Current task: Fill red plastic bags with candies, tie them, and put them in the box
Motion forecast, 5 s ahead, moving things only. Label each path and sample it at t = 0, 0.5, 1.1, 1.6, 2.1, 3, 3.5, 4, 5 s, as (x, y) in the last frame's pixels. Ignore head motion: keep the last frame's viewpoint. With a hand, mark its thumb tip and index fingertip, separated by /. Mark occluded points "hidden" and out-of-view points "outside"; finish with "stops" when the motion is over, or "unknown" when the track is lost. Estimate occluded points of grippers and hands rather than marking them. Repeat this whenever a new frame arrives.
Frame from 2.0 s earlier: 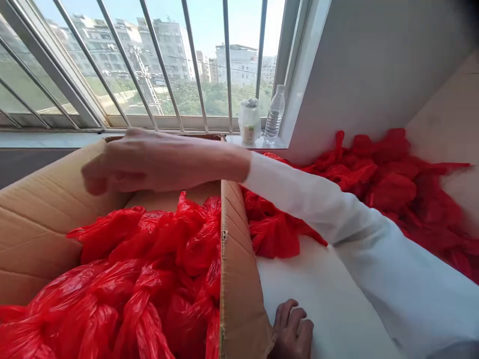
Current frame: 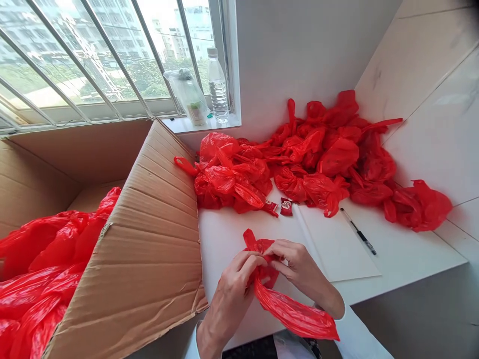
red plastic bag of candies: (266, 274) (265, 268) (265, 255) (259, 259) (271, 268) (265, 263) (276, 269) (270, 261) (276, 251)
left hand: (257, 274)/(272, 271) (231, 291)/(253, 257) (228, 240)/(229, 238) (262, 293)/(273, 284) (226, 304)/(230, 311) (215, 284)/(229, 250) unknown
right hand: (271, 260)/(263, 264) (295, 263)/(288, 243) (321, 229)/(324, 228) (297, 261)/(290, 252) (319, 241)/(320, 219) (315, 235)/(299, 219) (292, 268)/(275, 247) (300, 262)/(293, 245) (300, 227)/(293, 236)

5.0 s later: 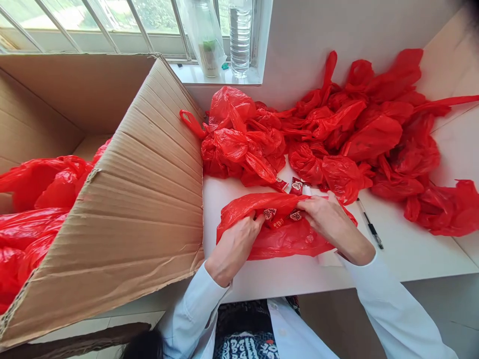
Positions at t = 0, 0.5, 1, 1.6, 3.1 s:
red plastic bag of candies: (277, 227) (274, 228) (254, 229) (254, 236) (250, 238)
left hand: (245, 227)/(263, 214) (244, 234)/(261, 217) (220, 243)/(224, 225) (221, 245)/(232, 229) (215, 237)/(234, 209)
right hand: (307, 208)/(297, 216) (293, 221)/(286, 214) (283, 251)/(283, 226) (282, 240)/(271, 236) unknown

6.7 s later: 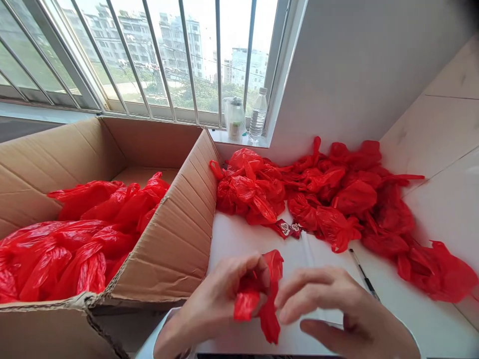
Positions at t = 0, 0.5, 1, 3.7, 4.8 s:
red plastic bag of candies: (262, 291) (263, 293) (256, 271) (175, 163) (175, 163)
red plastic bag of candies: (244, 190) (244, 190) (244, 190) (248, 186) (241, 287)
left hand: (270, 302)/(270, 295) (255, 267)/(264, 262) (236, 276)/(251, 276) (242, 288)/(255, 281) (241, 298)/(243, 286)
right hand: (295, 321)/(277, 321) (260, 272)/(243, 259) (278, 243)/(264, 242) (267, 191)/(261, 187) (258, 275)/(250, 279)

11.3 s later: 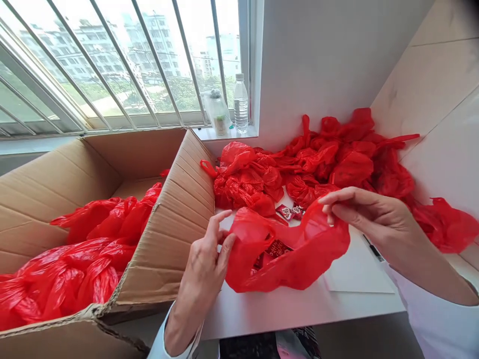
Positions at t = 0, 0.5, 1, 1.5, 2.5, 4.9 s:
red plastic bag of candies: (278, 254) (289, 258) (273, 252) (259, 272) (262, 270) (149, 191)
left hand: (238, 237)/(235, 215) (235, 260)/(246, 246) (257, 220)/(258, 223) (257, 226)/(276, 246) (242, 247)/(252, 243) unknown
right hand: (337, 208)/(326, 204) (340, 222)/(325, 208) (312, 204)/(307, 203) (268, 232)/(254, 222) (254, 250)/(239, 244) (110, 164)/(117, 165)

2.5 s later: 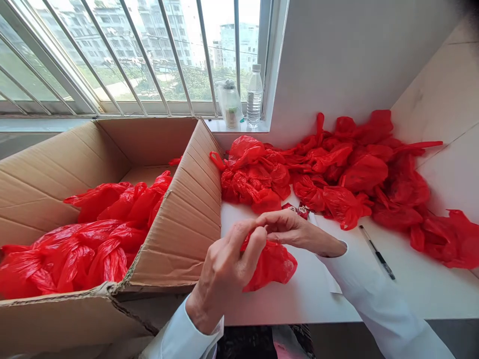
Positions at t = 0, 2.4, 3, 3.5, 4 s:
red plastic bag of candies: (268, 263) (158, 176) (166, 166) stops
red plastic bag of candies: (266, 201) (266, 201) (266, 201) (269, 197) (264, 243)
right hand: (264, 242)/(248, 235) (123, 147)/(129, 148) (238, 171)/(239, 170) (276, 189)/(265, 184) (281, 224)/(278, 217)

